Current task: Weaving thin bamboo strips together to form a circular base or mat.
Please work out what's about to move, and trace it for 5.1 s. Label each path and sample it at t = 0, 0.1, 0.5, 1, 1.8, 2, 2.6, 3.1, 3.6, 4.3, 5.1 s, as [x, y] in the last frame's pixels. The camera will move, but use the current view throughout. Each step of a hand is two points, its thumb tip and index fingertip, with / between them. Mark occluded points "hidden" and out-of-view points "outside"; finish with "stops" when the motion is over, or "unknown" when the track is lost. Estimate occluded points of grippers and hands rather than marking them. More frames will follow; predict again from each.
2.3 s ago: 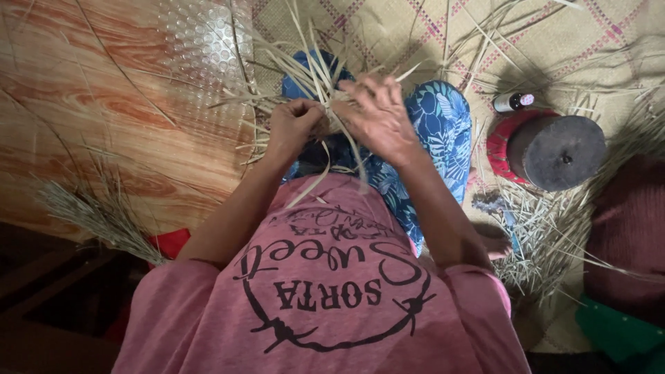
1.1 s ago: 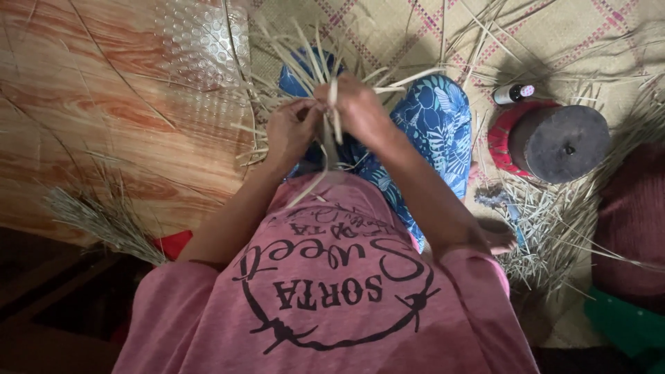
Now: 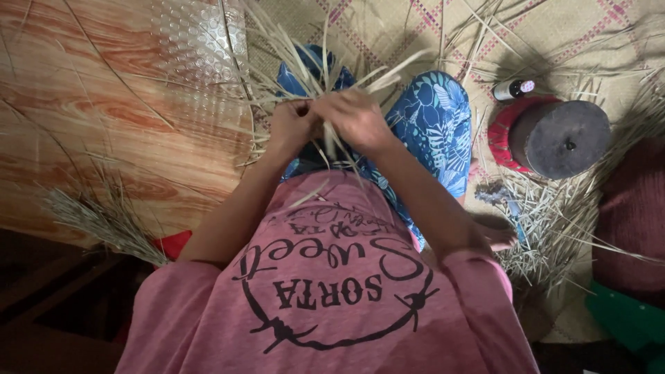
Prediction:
partly woven bamboo strip piece: [324, 106] [324, 103] [312, 69] [303, 21] [325, 83] [333, 80] [329, 77] [324, 80] [334, 83] [331, 89] [326, 88]
left hand: [318, 110]/[322, 117] [320, 109]/[322, 115] [281, 71]/[293, 71] [267, 34]/[272, 36] [314, 87]/[314, 85] [314, 82]/[312, 86] [314, 84]/[309, 82] [323, 81]/[317, 81] [323, 83]/[313, 77] [305, 96]/[309, 96] [323, 101]/[318, 96]
right hand: [321, 109]/[311, 101] [313, 84]/[301, 75] [374, 38]/[372, 15] [358, 75]/[349, 68] [320, 94]/[319, 91] [318, 105]/[317, 103] [322, 101]/[313, 97] [331, 80]/[326, 72] [302, 125]/[301, 125] [323, 109]/[327, 104] [331, 86]/[330, 90]

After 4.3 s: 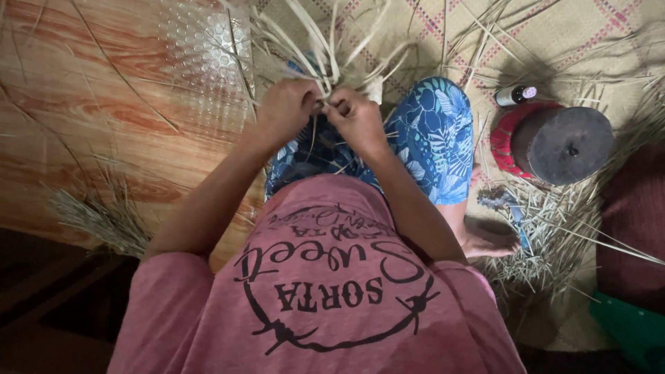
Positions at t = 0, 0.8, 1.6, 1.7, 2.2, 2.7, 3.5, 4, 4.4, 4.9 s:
partly woven bamboo strip piece: [337, 91] [333, 91] [335, 97] [335, 97] [335, 100] [335, 100] [335, 96] [342, 95] [353, 48] outside
left hand: [312, 98]/[315, 98] [329, 103]/[325, 98] [324, 101]/[318, 97] [326, 101]/[318, 100] [327, 105]/[328, 99] [323, 102]/[327, 100] [327, 96]/[330, 92] [324, 95]/[330, 95] [310, 57]/[315, 65] outside/[291, 19]
right hand: [329, 111]/[333, 106] [337, 89]/[337, 92] [340, 83]/[347, 90] [340, 87]/[343, 92] [346, 86]/[345, 85] [350, 88]/[344, 83] [340, 103]/[336, 95] [330, 80]/[326, 78] [456, 53]/[445, 55] [434, 70]/[423, 75]

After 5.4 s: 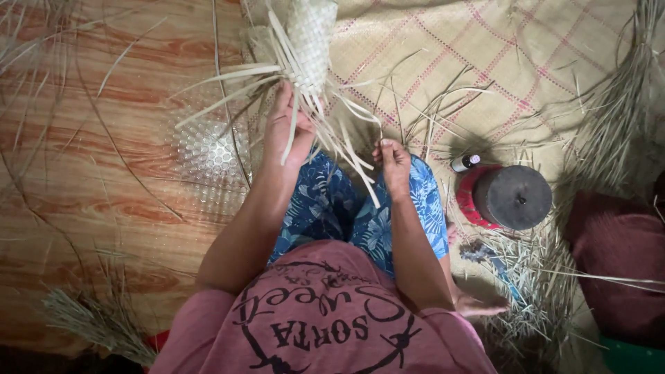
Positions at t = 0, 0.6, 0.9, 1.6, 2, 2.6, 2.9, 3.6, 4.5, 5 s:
partly woven bamboo strip piece: [308, 50] [329, 62] outside [432, 58] [375, 131] [332, 170] [311, 170] [297, 172] stops
left hand: [282, 82]/[288, 83] [297, 80]/[313, 73] outside [404, 36]/[407, 41] [352, 120]/[349, 123] [313, 174]/[310, 172] [309, 171]/[309, 165] [287, 174]/[291, 172] [300, 177]/[298, 183] [292, 175]/[292, 178]
right hand: [385, 141]/[377, 146] [380, 145]/[374, 148] [380, 145]/[377, 149] [381, 152]/[377, 146] [398, 154]/[397, 148] [384, 161]/[384, 158] [316, 164]/[315, 158] [295, 180]/[295, 180] [292, 155]/[290, 152] [304, 180]/[304, 175]

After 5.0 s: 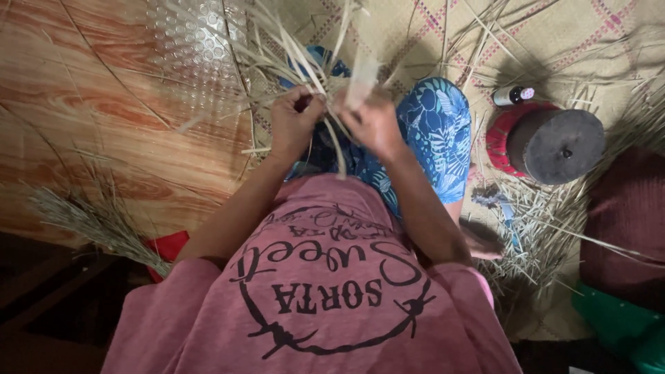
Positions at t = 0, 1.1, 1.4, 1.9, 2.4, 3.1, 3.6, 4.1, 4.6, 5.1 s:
partly woven bamboo strip piece: [330, 100] [326, 99] [341, 100] [344, 104] [334, 106] [329, 104] [322, 98] stops
left hand: [321, 100]/[320, 104] [331, 100]/[322, 91] [329, 101]/[320, 96] [319, 115]/[319, 114] [270, 126]/[271, 117] [299, 108]/[300, 109] [302, 118]/[295, 115] [319, 112]/[314, 105] [306, 105]/[308, 102] [318, 113]/[315, 112]
right hand: [335, 108]/[336, 102] [330, 102]/[327, 97] [310, 139]/[312, 128] [329, 120]/[335, 121] [334, 118]/[333, 117] [318, 119]/[314, 115] [315, 112]/[309, 111] [332, 102]/[327, 103] [332, 91]/[327, 95] [322, 93]/[319, 96]

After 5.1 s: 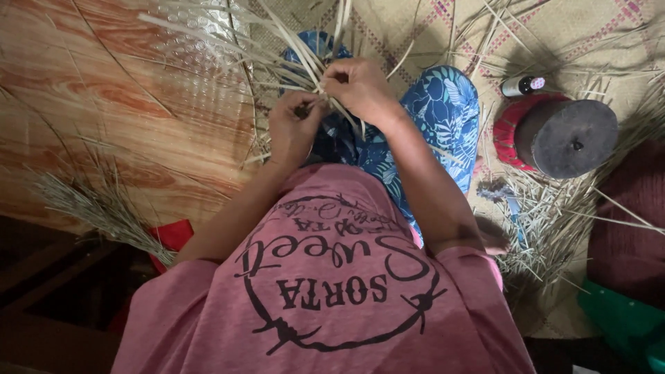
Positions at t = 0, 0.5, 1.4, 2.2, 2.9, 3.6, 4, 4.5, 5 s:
left hand: [323, 106]/[320, 105] [315, 104]/[318, 101] [312, 96]/[310, 90] [315, 97]/[315, 91] [317, 96]/[321, 99] [315, 99]/[320, 102] [319, 102]/[319, 99] [317, 93]/[322, 86] [318, 93]/[321, 91]
right hand: [328, 85]/[324, 88] [341, 73]/[339, 73] [333, 93]/[322, 64] [315, 83]/[317, 78] [324, 112]/[317, 106] [334, 95]/[327, 95] [318, 76]/[314, 70] [328, 78]/[324, 71] [332, 112]/[325, 106]

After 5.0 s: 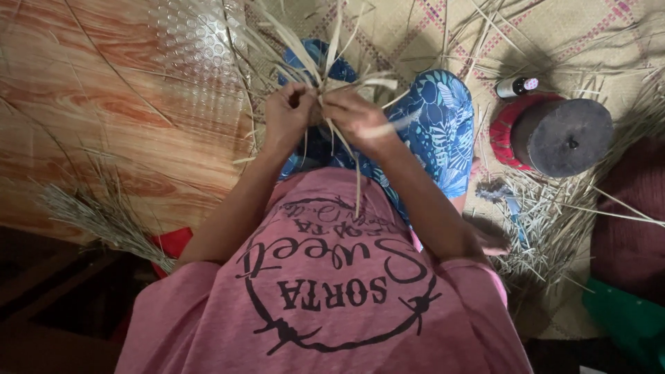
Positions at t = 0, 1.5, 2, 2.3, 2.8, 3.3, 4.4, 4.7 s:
partly woven bamboo strip piece: [328, 100] [334, 106] [337, 98] [328, 93] [322, 90] [334, 90] [333, 86] [332, 82]
left hand: [314, 98]/[317, 95] [313, 110]/[312, 120] [321, 94]/[319, 102] [318, 89]/[311, 94] [320, 94]/[312, 91] [318, 104]/[309, 109] [320, 109]/[316, 106] [317, 103]/[317, 101]
right hand: [328, 116]/[321, 111] [331, 134]/[324, 132] [325, 147]/[321, 143] [335, 111]/[324, 103] [320, 92]/[321, 84] [312, 121]/[323, 112] [324, 113]/[332, 108] [320, 115]/[333, 111]

